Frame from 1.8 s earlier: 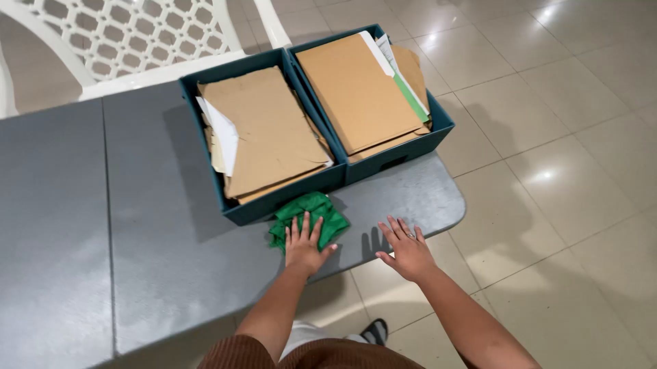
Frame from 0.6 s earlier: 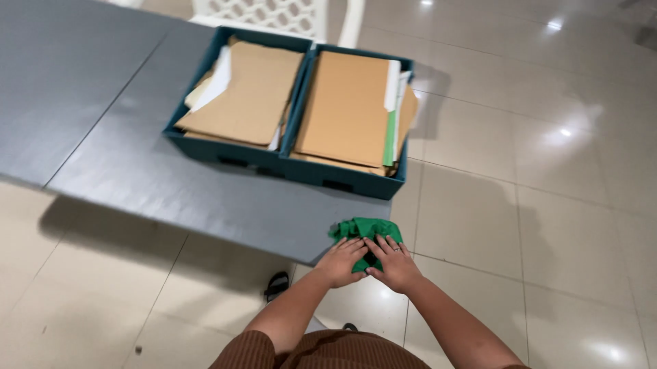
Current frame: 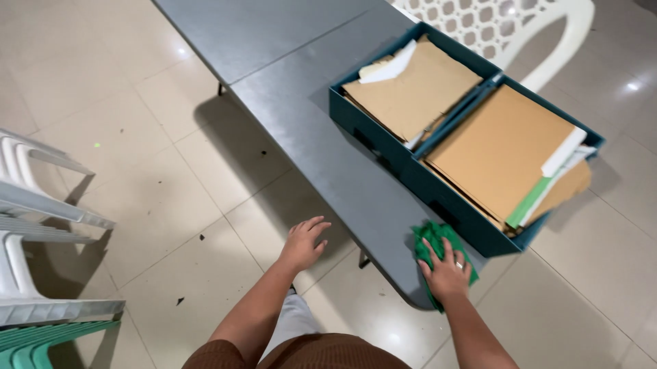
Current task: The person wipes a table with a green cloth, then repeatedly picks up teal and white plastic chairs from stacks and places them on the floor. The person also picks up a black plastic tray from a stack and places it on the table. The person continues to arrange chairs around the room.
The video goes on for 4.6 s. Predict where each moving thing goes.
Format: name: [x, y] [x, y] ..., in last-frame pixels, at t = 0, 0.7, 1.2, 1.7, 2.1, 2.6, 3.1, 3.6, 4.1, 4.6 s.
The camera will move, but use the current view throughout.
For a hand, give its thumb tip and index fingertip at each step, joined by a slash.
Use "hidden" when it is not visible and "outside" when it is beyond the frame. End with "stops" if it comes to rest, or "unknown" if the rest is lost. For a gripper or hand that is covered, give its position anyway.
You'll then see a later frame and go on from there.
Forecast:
green cloth: [441, 256] [364, 234] [255, 205] [188, 174] [156, 148] [68, 102] [73, 87] [126, 95] hidden hidden
left hand: [325, 242]/[328, 224] [273, 235]/[280, 218] [200, 230]/[206, 212] [141, 206]/[138, 185] [98, 226]/[98, 207] [44, 172]/[41, 153] [6, 142]/[13, 125] outside outside outside
right hand: [419, 264]/[426, 240] [340, 241]/[347, 217] [238, 236]/[230, 207] [168, 205]/[162, 167] [135, 179]/[133, 141] [40, 132]/[46, 96] [48, 99]/[52, 77] [107, 106]/[116, 84] [35, 87]/[30, 63] outside

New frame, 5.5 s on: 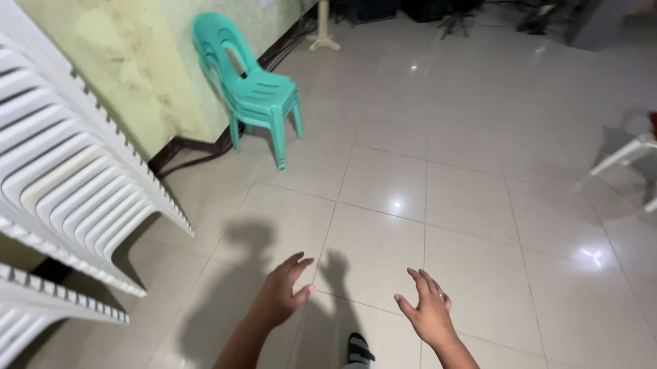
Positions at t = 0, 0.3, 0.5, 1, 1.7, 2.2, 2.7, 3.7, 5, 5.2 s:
teal plastic chair: [259, 86] [259, 86] [259, 86] [259, 86] [259, 86] [259, 86] [203, 103] [195, 131] [205, 178] [204, 195]
teal plastic chair: [259, 109] [259, 109] [259, 109] [259, 109] [259, 109] [259, 109] [205, 111] [199, 133] [207, 177] [206, 190]
teal plastic chair: [259, 119] [259, 119] [259, 119] [259, 119] [259, 119] [259, 119] [209, 122] [207, 145] [210, 194] [211, 210]
left hand: [311, 288]/[311, 260] [297, 235]/[288, 214] [268, 230]/[254, 212] [215, 169]/[207, 156] [204, 104]/[200, 94] [188, 82]/[182, 76] [159, 94]/[146, 96] [154, 103]/[155, 113] [212, 182]/[211, 197] [237, 160]/[233, 171]
right hand: [397, 297]/[410, 270] [372, 221]/[374, 197] [334, 194]/[332, 171] [287, 157]/[287, 139] [287, 123]/[294, 114] [251, 84]/[254, 74] [223, 83]/[225, 78] [213, 121]/[216, 124] [229, 152]/[216, 159] [234, 169]/[225, 176]

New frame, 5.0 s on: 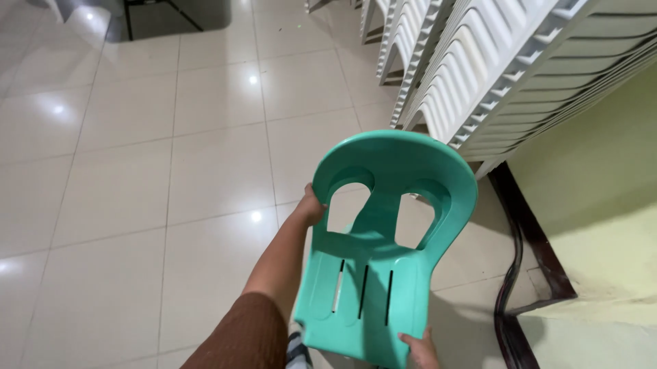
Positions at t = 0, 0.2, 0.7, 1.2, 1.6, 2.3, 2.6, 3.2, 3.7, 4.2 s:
teal plastic chair: [375, 251] [363, 236] [391, 228] [379, 229] [375, 212] [136, 339] [54, 343] [79, 157] [246, 134] [195, 128]
teal plastic chair: [375, 256] [363, 241] [342, 233] [311, 220] [275, 206] stops
teal plastic chair: [375, 261] [362, 248] hidden hidden hidden hidden hidden hidden hidden hidden
left hand: [320, 205]/[308, 190] [308, 245]/[295, 218] [341, 313]/[339, 317] [333, 313]/[333, 309] [293, 308]/[291, 308] outside outside [65, 260]/[67, 256] [124, 193]/[127, 188] [152, 151]/[161, 141]
right hand: [398, 332]/[414, 319] [384, 324]/[396, 316] [477, 210]/[479, 214] [476, 196]/[485, 194] [492, 148]/[493, 134] [355, 293]/[320, 232] [180, 319]/[154, 270] [165, 136]/[170, 114] [292, 172]/[302, 167] [229, 171]/[245, 160]

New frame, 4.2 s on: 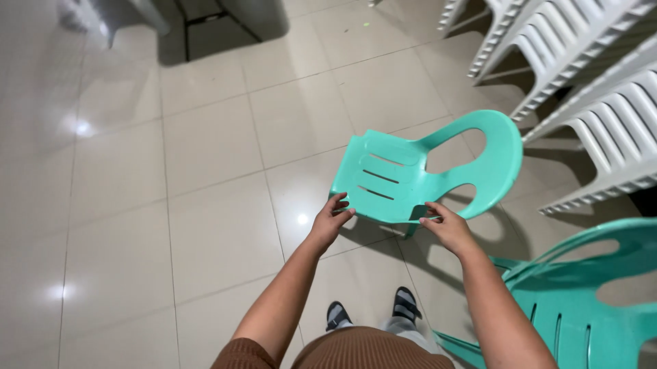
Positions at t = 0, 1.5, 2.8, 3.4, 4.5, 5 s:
teal plastic chair: [575, 313] [631, 366] [586, 319] [582, 308] [577, 298] outside
left hand: [352, 210]/[345, 193] [460, 339]/[438, 314] outside [480, 367]/outside outside outside
right hand: [421, 220]/[428, 203] outside [616, 229]/[644, 200] [618, 225]/outside unknown

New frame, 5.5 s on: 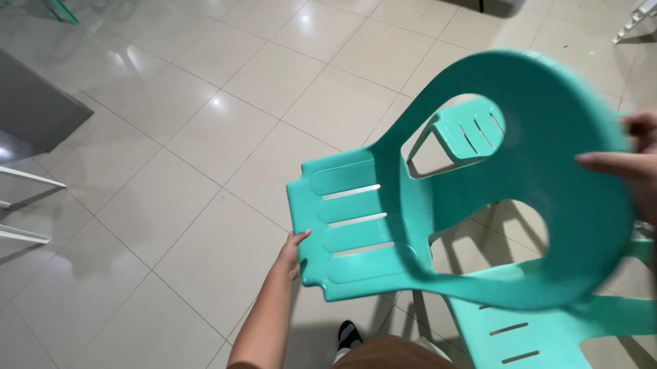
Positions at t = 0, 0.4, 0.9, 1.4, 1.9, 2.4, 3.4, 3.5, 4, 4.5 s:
teal plastic chair: [426, 205] [403, 211] [398, 186] [441, 259] [441, 259] [441, 259] hidden hidden hidden hidden
left hand: [309, 230]/[311, 226] [343, 207]/[339, 203] [335, 146]/[334, 149] [312, 82]/[312, 86] [356, 38]/[359, 45] outside/[399, 7] outside outside outside outside
right hand: [570, 158]/[590, 136] [465, 186]/[483, 176] [433, 150]/[446, 131] [385, 114]/[401, 107] [419, 87]/[436, 86] [450, 16]/[464, 14] outside/[546, 1] outside outside outside

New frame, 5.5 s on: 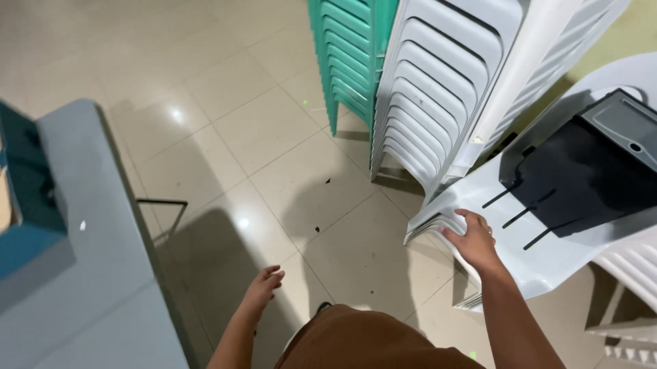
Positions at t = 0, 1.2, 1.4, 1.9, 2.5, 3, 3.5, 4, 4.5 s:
black plastic box tray: [587, 164] [587, 164] [587, 164] [587, 164] [490, 95] [428, 110] [374, 118] [298, 217] [200, 303]
left hand: [281, 273]/[278, 269] [398, 111]/[399, 104] [404, 121]/[406, 117] [421, 141]/[416, 137] [426, 161]/[418, 156] [428, 154]/[409, 148] [390, 146]/[381, 148] [325, 233]/[314, 227] [231, 322]/[219, 311]
right hand: [439, 232]/[456, 214] [506, 136]/[535, 127] [513, 138]/[543, 132] [538, 136]/[561, 124] [515, 110]/[533, 89] [465, 104]/[465, 100] [414, 118]/[409, 112] [330, 195]/[320, 186] [230, 274]/[220, 265]

